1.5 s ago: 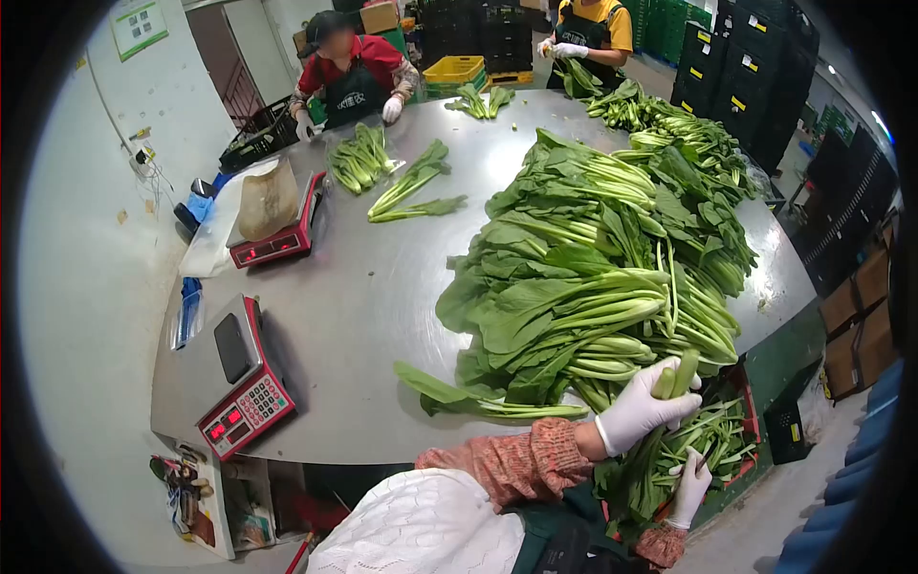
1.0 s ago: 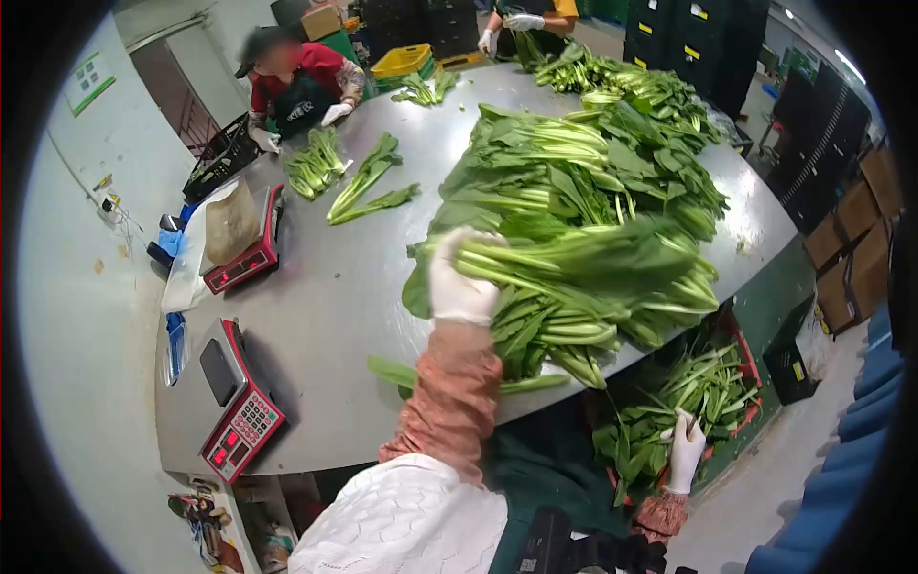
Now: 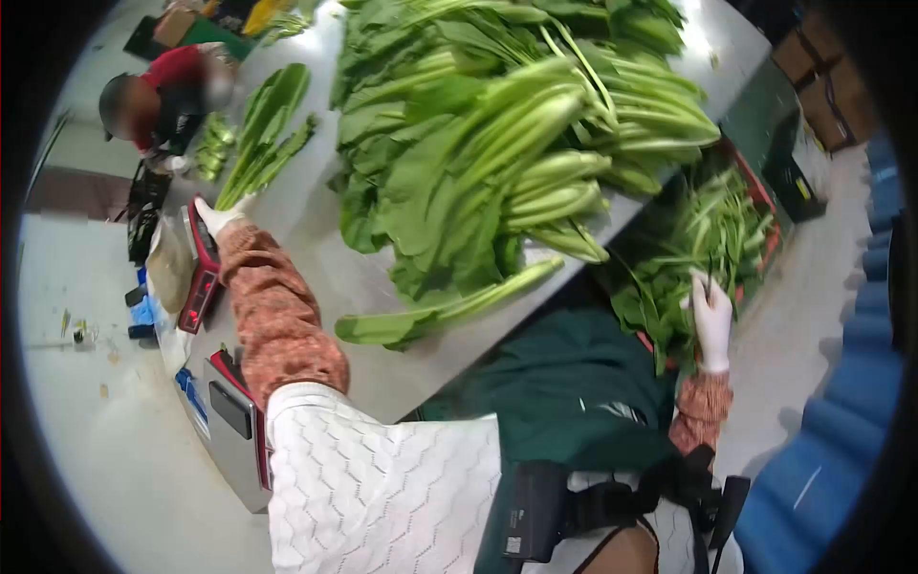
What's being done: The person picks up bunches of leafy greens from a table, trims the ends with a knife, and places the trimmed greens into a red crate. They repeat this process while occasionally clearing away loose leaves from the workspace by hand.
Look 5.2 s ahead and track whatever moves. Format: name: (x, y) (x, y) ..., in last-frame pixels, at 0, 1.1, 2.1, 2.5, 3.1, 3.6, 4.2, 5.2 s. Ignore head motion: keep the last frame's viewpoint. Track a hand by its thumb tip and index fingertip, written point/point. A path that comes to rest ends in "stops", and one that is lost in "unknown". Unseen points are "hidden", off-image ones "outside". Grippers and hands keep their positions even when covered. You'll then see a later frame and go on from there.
orange-handled knife: (709, 288) (748, 289) (732, 292) (705, 271) (718, 261) (774, 271) (756, 286) (720, 276)
bunch of leafy greens: (445, 313) (710, 273) (538, 168) (555, 195) (678, 259) (677, 245) (708, 282) (279, 142)
left hand: (209, 190)/(216, 195) (744, 286)/(762, 263) (562, 140)/(558, 115) (584, 163)/(565, 133) (702, 261)/(738, 236) (657, 34)/(677, 48) (763, 234)/(750, 205) (225, 178)/(251, 180)
right hand: (697, 281)/(692, 273) (746, 276)/(749, 254) (724, 273)/(719, 262) (697, 264)/(697, 245) (709, 267)/(722, 228) (769, 258)/(754, 278) (734, 275)/(735, 248) (704, 272)/(707, 258)

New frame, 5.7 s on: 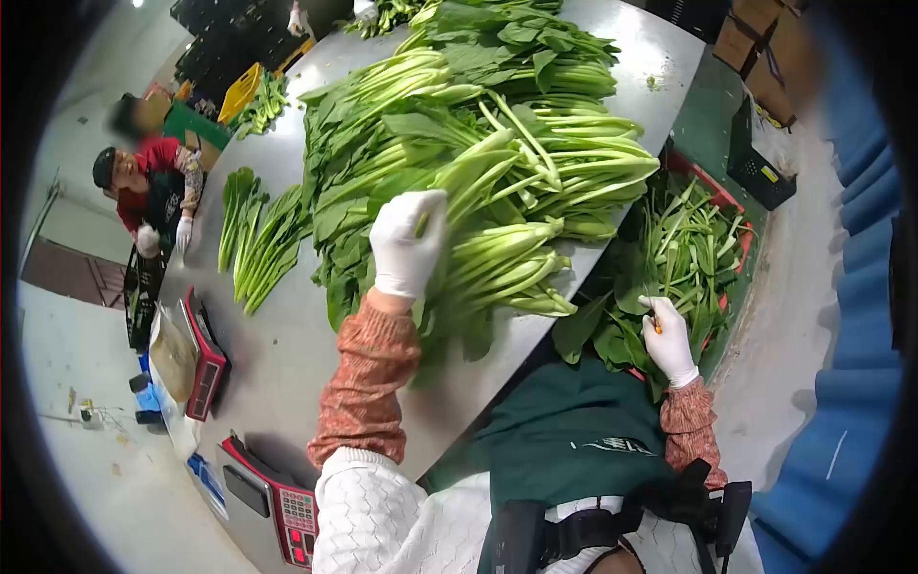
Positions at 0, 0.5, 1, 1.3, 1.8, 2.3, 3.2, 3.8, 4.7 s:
orange-handled knife: (654, 321) (665, 326) (649, 251) (652, 259) (692, 298) (773, 286) (701, 379) (624, 313) (480, 301)
bunch of leafy greens: (445, 222) (471, 218) (506, 229) (530, 264) (599, 269) (640, 275) (238, 259) (252, 270) (252, 270)
left hand: (436, 205)/(439, 193) (506, 188)/(479, 169) (573, 225)/(569, 195) (601, 286)/(592, 238) (674, 290)/(678, 252) (753, 326)/(751, 289) (187, 314)/(195, 298) (620, 385)/(614, 372) (516, 334)/(512, 328)
right hand: (651, 320)/(646, 302) (659, 322)/(655, 305) (628, 245)/(628, 228) (625, 260)/(613, 258) (682, 292)/(682, 268) (750, 309)/(738, 273) (706, 333)/(700, 329) (649, 314)/(638, 264) (640, 296)/(648, 254)

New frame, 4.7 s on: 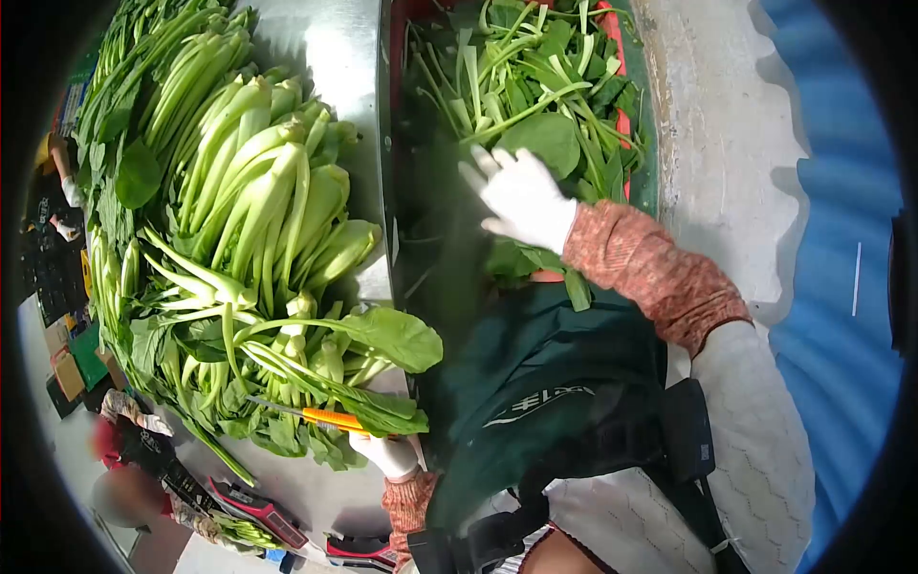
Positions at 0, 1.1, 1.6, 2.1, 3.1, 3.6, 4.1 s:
orange-handled knife: (323, 416) hidden (323, 420) (326, 422) (328, 421) (323, 438) (330, 416)
pile of loose leaves and stalks: (531, 115) (511, 122) (516, 116) (522, 113) (536, 153) (530, 234) (530, 234)
left hand: (377, 412)/(373, 399) (378, 411)/(376, 409) (375, 419)/(374, 408) (372, 409)/(373, 405) (382, 419)/(373, 407) (379, 429)/(376, 425) (449, 458)/(400, 440)
right hand: (493, 227)/(468, 165) (466, 212)/(460, 202) (473, 233)/(450, 219) (515, 143)/(552, 112) (489, 251)/(484, 246) (498, 263)/(488, 251) (308, 440)/(283, 393)

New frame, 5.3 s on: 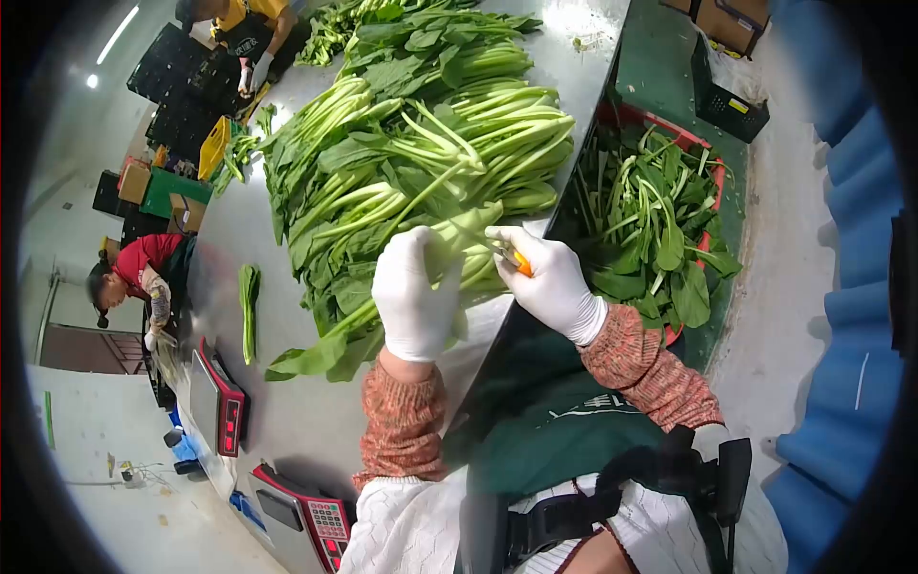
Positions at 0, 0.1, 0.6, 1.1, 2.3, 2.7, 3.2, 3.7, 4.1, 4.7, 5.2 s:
orange-handled knife: (515, 258) (523, 253) (650, 217) (658, 224) (553, 245) (513, 244) (551, 254) (678, 232) (667, 244) (637, 256) (531, 283)
bunch of leafy greens: (394, 294) (408, 279) (614, 224) (497, 234) (362, 379) (401, 331) (417, 285) (434, 168) (375, 267) (265, 305) (281, 303)
bunch of leafy greens: hidden hidden hidden hidden hidden hidden hidden hidden hidden (454, 299) (483, 292)
left hand: (451, 258)/(432, 235) (470, 257)/(446, 232) (637, 218)/(622, 177) (506, 192)/(483, 141) (413, 341)/(408, 330) (450, 306)/(442, 274) (473, 272)/(468, 234) (385, 115)/(368, 84) (239, 278)/(247, 264) (220, 346)/(246, 340) (493, 304)/(491, 283)
right hand: (504, 259)/(498, 231) (508, 252)/(502, 220) (632, 208)/(624, 188) (639, 205)/(625, 196) (532, 252)/(527, 240) (485, 266)/(488, 248) (541, 251)/(528, 213) (665, 221)/(660, 232) (650, 237)/(644, 239) (617, 250)/(611, 248) (515, 289)/(522, 278)

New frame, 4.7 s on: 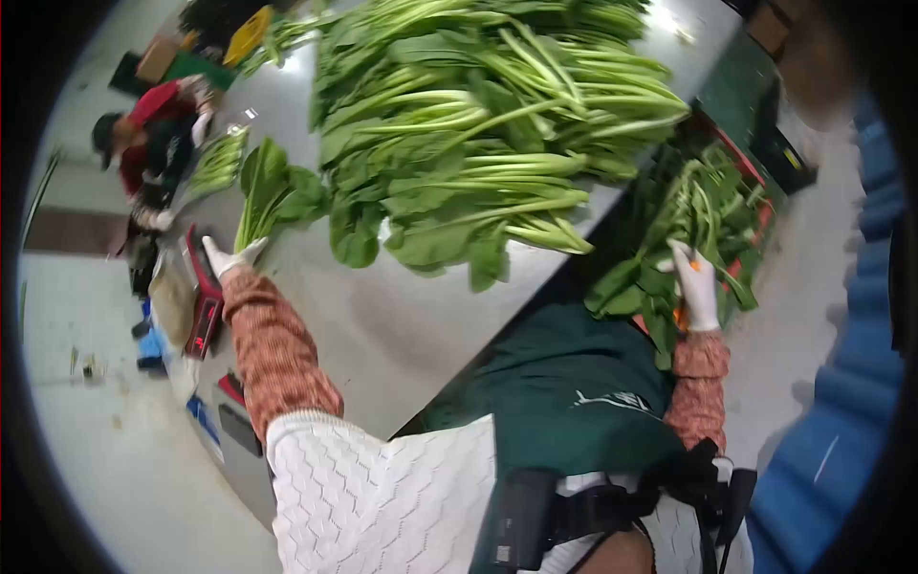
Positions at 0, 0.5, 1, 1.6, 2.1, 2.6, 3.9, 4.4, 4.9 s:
orange-handled knife: (693, 261) (591, 251) (656, 242) (703, 255) (606, 221) (629, 230) (721, 234) (770, 245) (770, 233)
bunch of leafy greens: (273, 198) (298, 198) stops
bunch of leafy greens: (495, 241) (527, 242) (545, 225) (500, 227) (491, 211) (522, 196) (577, 200) (622, 223) (659, 232)
left hand: (211, 237)/(242, 235) (554, 261)/(563, 239) (578, 246)/(587, 221) (537, 218)/(534, 206) (558, 238)/(566, 211) (578, 210)/(581, 184) (650, 206)/(650, 177) (705, 229)/(706, 204) (747, 239)/(742, 225)
right hand: (678, 248)/(670, 243) (574, 252)/(581, 242) (626, 237)/(622, 218) (698, 231)/(686, 226) (595, 226)/(604, 219) (626, 235)/(626, 201) (720, 221)/(724, 194) (753, 231)/(740, 225) (751, 226)/(755, 206)

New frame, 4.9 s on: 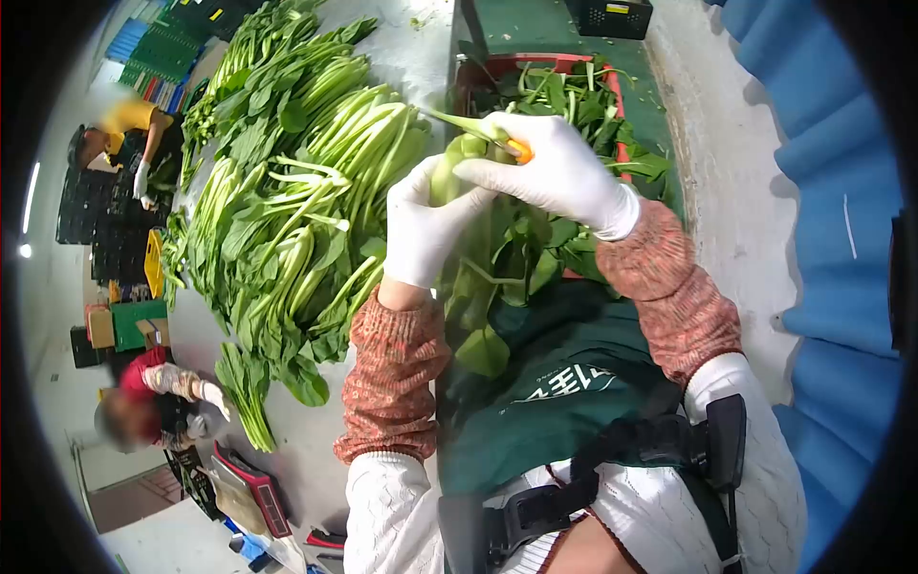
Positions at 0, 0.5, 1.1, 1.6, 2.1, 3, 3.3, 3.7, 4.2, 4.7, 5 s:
orange-handled knife: (509, 145) (619, 110) (595, 120) (483, 224) (538, 292) (414, 242) (400, 225) (494, 172) (514, 168) (553, 141) (558, 189)
bunch of leafy greens: (466, 222) (542, 185) (535, 241) (301, 380) (309, 427) (296, 409) (345, 318) (398, 241) (451, 244) (373, 278) (284, 391)
left hand: (488, 178)/(478, 170) (540, 141)/(529, 85) (535, 144)/(544, 117) (215, 381)/(207, 358) (239, 439)/(229, 416) (286, 396)/(265, 383) (351, 321)/(320, 298) (411, 236)/(390, 206) (469, 213)/(461, 176) (316, 243)/(322, 199) (236, 431)/(240, 415)
right hand: (469, 171)/(478, 140) (581, 134)/(573, 131) (544, 127)/(524, 129) (460, 239)/(458, 236) (497, 274)/(499, 282) (408, 261)/(408, 237) (383, 266)/(378, 238) (458, 191)/(444, 169) (507, 166)/(481, 124) (523, 141)/(514, 134) (538, 196)/(532, 199)

